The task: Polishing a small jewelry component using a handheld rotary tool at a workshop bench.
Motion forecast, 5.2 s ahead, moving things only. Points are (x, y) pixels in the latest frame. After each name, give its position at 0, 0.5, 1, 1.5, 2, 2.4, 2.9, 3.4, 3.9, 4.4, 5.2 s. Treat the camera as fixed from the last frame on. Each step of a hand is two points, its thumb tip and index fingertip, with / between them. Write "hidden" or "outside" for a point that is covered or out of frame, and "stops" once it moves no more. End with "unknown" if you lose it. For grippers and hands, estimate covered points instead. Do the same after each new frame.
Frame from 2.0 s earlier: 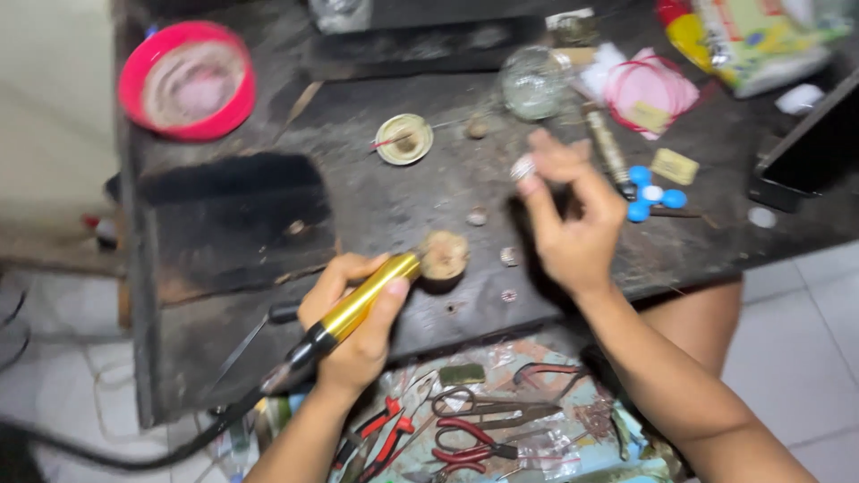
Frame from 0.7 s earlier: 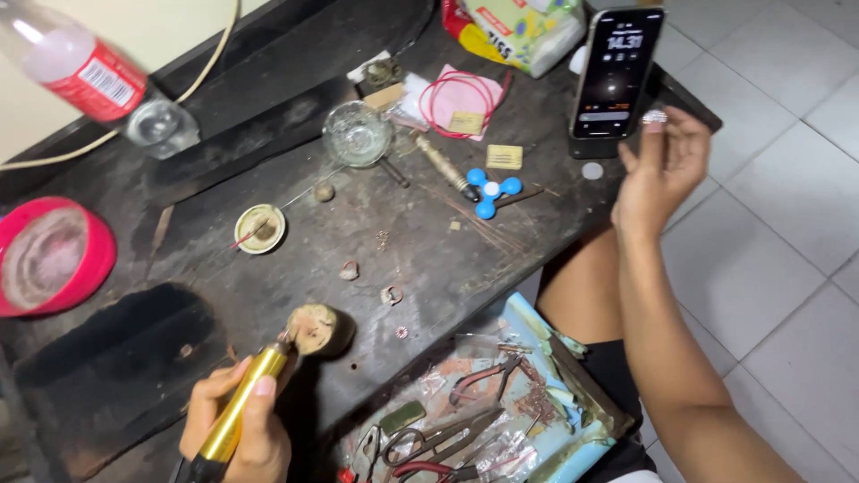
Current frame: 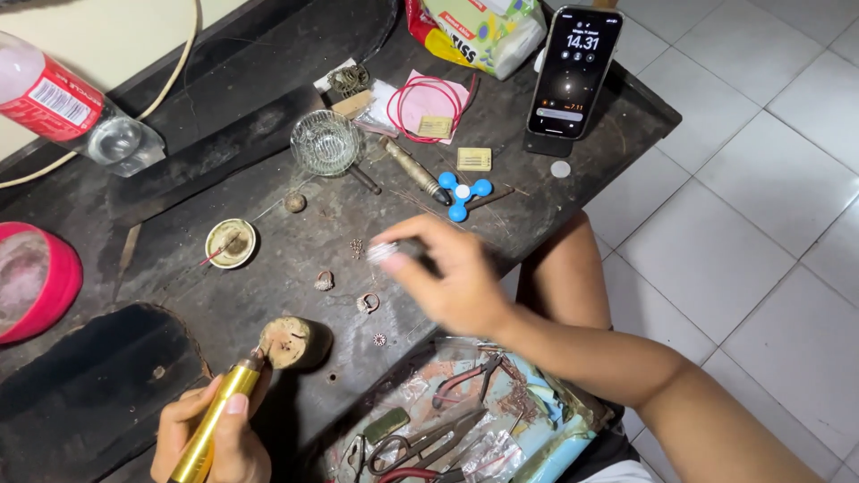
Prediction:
gold rotary tool handpiece: (213, 425) (214, 424) (213, 423) (198, 428) (195, 431) (196, 435) (197, 430) (195, 421) (188, 416) (200, 427) (209, 426)
silver flower-shaped jewelry piece: (383, 251) (251, 310) (258, 323) (248, 333) (251, 333) (248, 333) (250, 334) (249, 336) (245, 339) (255, 332) (246, 338)
left hand: (235, 395)/(224, 388) (237, 393)/(224, 384) (236, 389)/(222, 388) (220, 397)/(205, 386) (214, 397)/(197, 398) (213, 402)/(197, 406) (214, 397)/(200, 399) (215, 389)/(197, 392) (200, 386)/(191, 394) (220, 392)/(205, 397) (229, 390)/(209, 397)
right hand: (384, 255)/(380, 241) (258, 312)/(242, 300) (267, 326)/(251, 317) (255, 333)/(243, 325) (252, 336)/(240, 317) (249, 338)/(239, 319) (252, 337)/(240, 322) (256, 334)/(255, 334) (254, 336)/(251, 339) (262, 334)/(262, 329) (252, 337)/(255, 339)

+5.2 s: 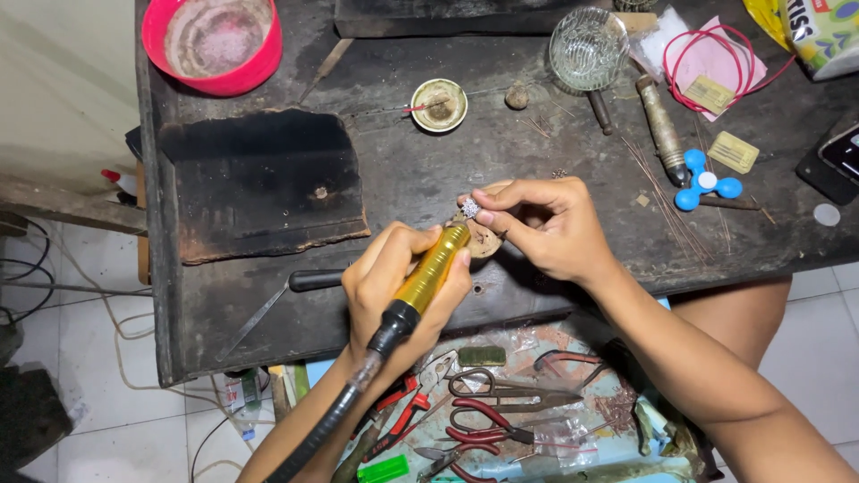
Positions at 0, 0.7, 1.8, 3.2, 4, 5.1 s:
gold rotary tool handpiece: (428, 272) (435, 278) (422, 275) (431, 286) (439, 290) (427, 288)

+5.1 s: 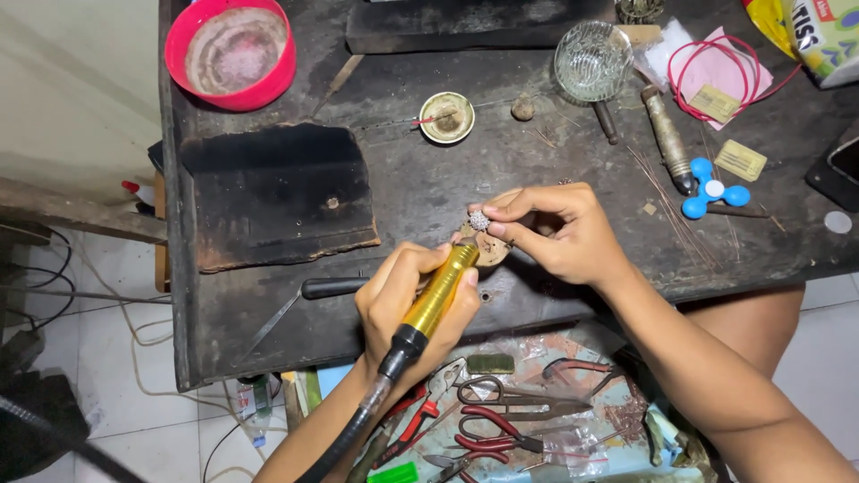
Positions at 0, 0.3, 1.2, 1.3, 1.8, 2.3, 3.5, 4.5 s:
gold rotary tool handpiece: (438, 295) (443, 295) (444, 296) (447, 296) (459, 297) (436, 297) (439, 287) (445, 281)
left hand: (470, 271)/(447, 263) (474, 273)/(452, 264) (478, 273)/(454, 265) (478, 274)/(457, 265) (483, 272)/(465, 264) (470, 275)/(450, 263) (472, 269)/(452, 257) (476, 265)/(454, 254)
right hand: (490, 224)/(495, 225) (489, 225)/(492, 226) (488, 226)/(493, 226) (487, 227)/(492, 228) (487, 226)/(492, 229) (485, 227)/(486, 212) (490, 223)/(487, 203) (486, 225)/(491, 216)

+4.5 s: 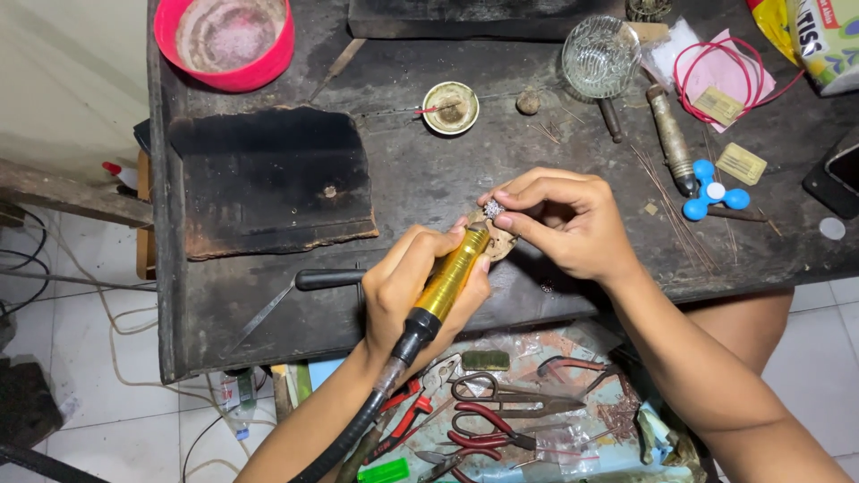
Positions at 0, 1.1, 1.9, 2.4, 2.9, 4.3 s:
gold rotary tool handpiece: (450, 275) (453, 257) (451, 267) (435, 273) (443, 269) (441, 268)
left hand: (482, 259)/(459, 247) (483, 239)/(461, 230) (482, 250)/(462, 239) (468, 257)/(446, 239) (478, 258)/(456, 239) (476, 251)/(455, 239)

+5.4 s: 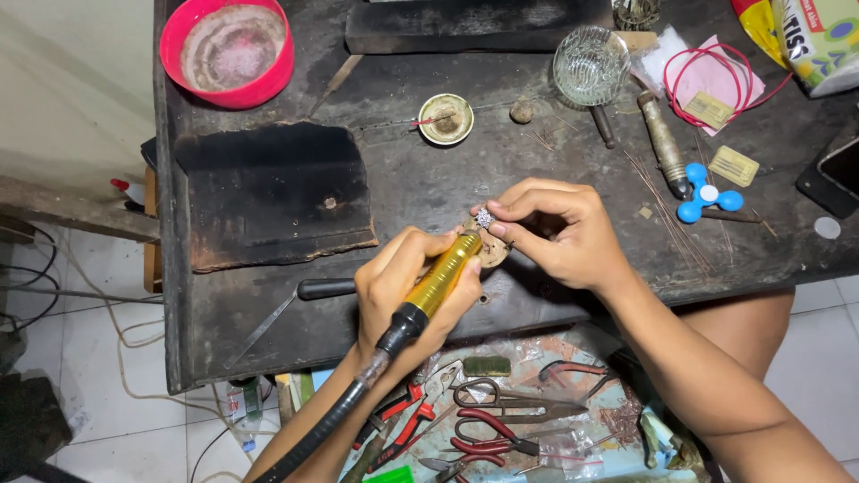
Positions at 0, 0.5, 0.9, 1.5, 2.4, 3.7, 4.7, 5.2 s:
gold rotary tool handpiece: (439, 278) (464, 281) (465, 282) (431, 285) (427, 289) (430, 281) stops
left hand: (473, 263)/(450, 250) (484, 258)/(468, 251) (485, 261)/(471, 254) (465, 264)/(445, 251) stops
right hand: (488, 223)/(496, 222) (489, 227)/(497, 226) (488, 224)/(497, 223) (500, 219)/(500, 209) (487, 227)/(486, 207) stops

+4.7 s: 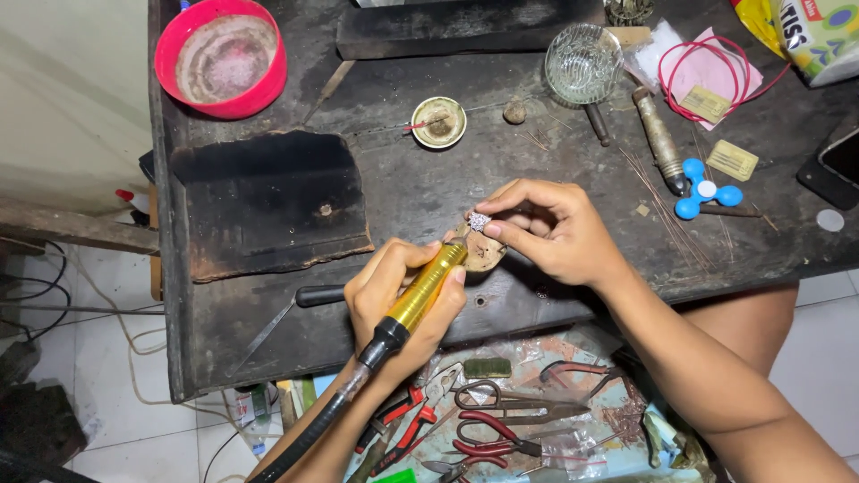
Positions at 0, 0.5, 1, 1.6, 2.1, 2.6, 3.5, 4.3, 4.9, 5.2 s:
gold rotary tool handpiece: (423, 288) (424, 286) (437, 280) (420, 294) (431, 294) (429, 294) (450, 282) (435, 299) (436, 296) (442, 283)
left hand: (456, 266)/(433, 259) (460, 266)/(433, 257) (470, 263)/(448, 253) (455, 271)/(436, 259) (462, 272)/(441, 266) (463, 273)/(440, 265) (472, 261)/(455, 256) (470, 278)/(450, 267) (472, 276)/(449, 265) (475, 265)/(452, 257)
right hand: (484, 226)/(482, 211) (483, 225)/(482, 214) (482, 226)/(481, 215) (484, 227)/(482, 213) (485, 231)/(481, 213) (482, 230)/(483, 218) (480, 230)/(483, 220) (483, 229)/(484, 223) (486, 231)/(490, 227) (489, 232)/(493, 230)

